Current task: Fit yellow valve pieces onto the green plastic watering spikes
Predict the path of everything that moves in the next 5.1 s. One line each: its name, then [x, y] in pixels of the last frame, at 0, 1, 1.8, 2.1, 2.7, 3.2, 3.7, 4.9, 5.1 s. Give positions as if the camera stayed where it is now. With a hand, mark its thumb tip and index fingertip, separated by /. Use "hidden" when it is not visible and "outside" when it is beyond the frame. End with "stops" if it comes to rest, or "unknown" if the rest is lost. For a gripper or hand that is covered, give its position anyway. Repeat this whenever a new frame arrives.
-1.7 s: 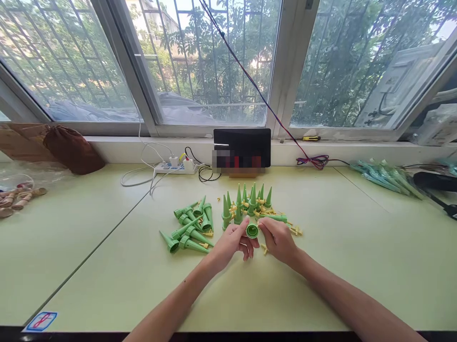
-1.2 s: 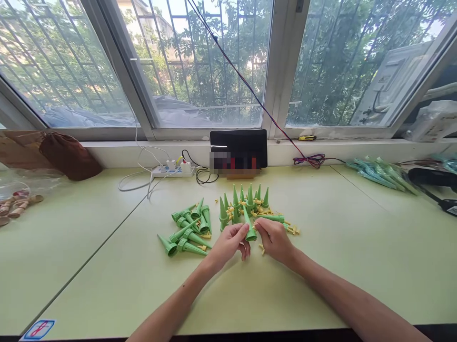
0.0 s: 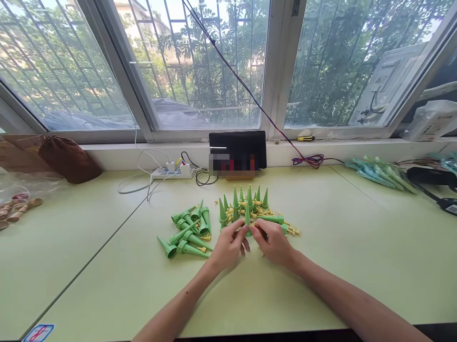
green plastic watering spike: [248, 222] [248, 222] [248, 233] [244, 235] [244, 248] stops
left hand: [251, 226]/[249, 235] [252, 226]/[249, 233] [250, 240]/[251, 231] [247, 237]/[249, 230] [245, 225]/[243, 232] stops
right hand: [253, 227]/[261, 239] [252, 228]/[261, 239] [260, 218]/[265, 232] [258, 219]/[264, 232] [256, 222]/[256, 227] [259, 230]/[257, 235] [255, 226]/[254, 231] [252, 227]/[249, 229] [252, 228]/[248, 230]

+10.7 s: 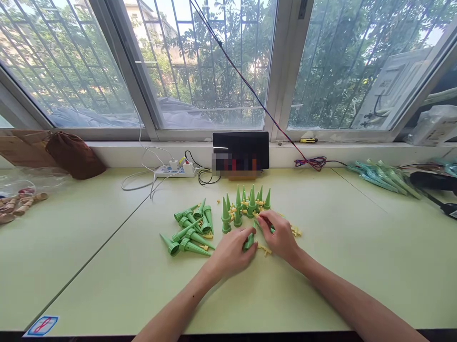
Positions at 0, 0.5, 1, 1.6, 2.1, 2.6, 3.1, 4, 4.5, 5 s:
green plastic watering spike: [248, 241] [247, 238] [247, 227] [243, 223] [243, 223] [244, 224] stops
small yellow valve piece: hidden [259, 217] [260, 217] [254, 223] stops
green plastic watering spike: [252, 204] [252, 204] [260, 208] [282, 220] stops
left hand: [254, 243]/[256, 239] [248, 239]/[257, 237] [248, 231]/[256, 228] [248, 223]/[250, 217] [247, 223]/[250, 217] [250, 228]/[249, 216] [249, 228]/[251, 217] stops
right hand: [260, 219]/[259, 222] [262, 218]/[259, 222] [263, 218]/[261, 224] [261, 222]/[259, 228] [259, 223]/[257, 227] [258, 223]/[256, 223] [257, 223]/[255, 223] [255, 225]/[251, 224] [256, 224]/[254, 230] [255, 225]/[253, 225]

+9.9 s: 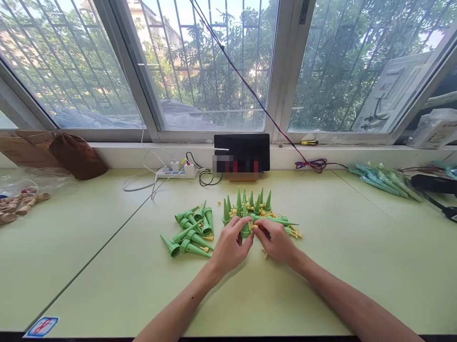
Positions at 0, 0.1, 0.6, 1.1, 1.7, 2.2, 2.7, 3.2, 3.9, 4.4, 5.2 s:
right hand: [254, 228]/[254, 234] [255, 227]/[256, 236] [255, 226]/[256, 235] [256, 227]/[258, 237] [255, 229]/[252, 230] [255, 227]/[255, 234] [253, 228]/[255, 235] [254, 228]/[261, 239] [255, 225]/[263, 240] stops

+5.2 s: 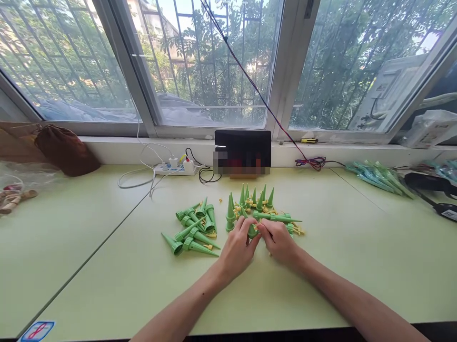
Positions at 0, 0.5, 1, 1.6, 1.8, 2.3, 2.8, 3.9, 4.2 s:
green plastic watering spike: [252, 229] [262, 226] [263, 225] [255, 220] [252, 222] [254, 220] stops
green plastic watering spike: hidden [271, 246] [271, 246] [271, 246] [271, 246] [271, 246] [270, 250] [265, 239] [264, 239]
yellow T-shaped valve piece: hidden [271, 253] [271, 253] [271, 253] [271, 253] [271, 253] [269, 259] [259, 264] [259, 264]
left hand: [257, 232]/[258, 226] [264, 246]/[270, 235] [260, 237]/[269, 234] [266, 248]/[265, 245] [267, 248]/[264, 247] [266, 249]/[262, 253] [263, 243]/[261, 249] [260, 232]/[263, 232] [259, 232]/[263, 232]
right hand: [259, 225]/[267, 238] [267, 217]/[265, 222] [271, 215]/[271, 221] [260, 216]/[258, 220] [257, 218]/[256, 221] [259, 214]/[256, 211] [262, 215]/[259, 213] [269, 220]/[268, 218] [266, 220]/[267, 219]

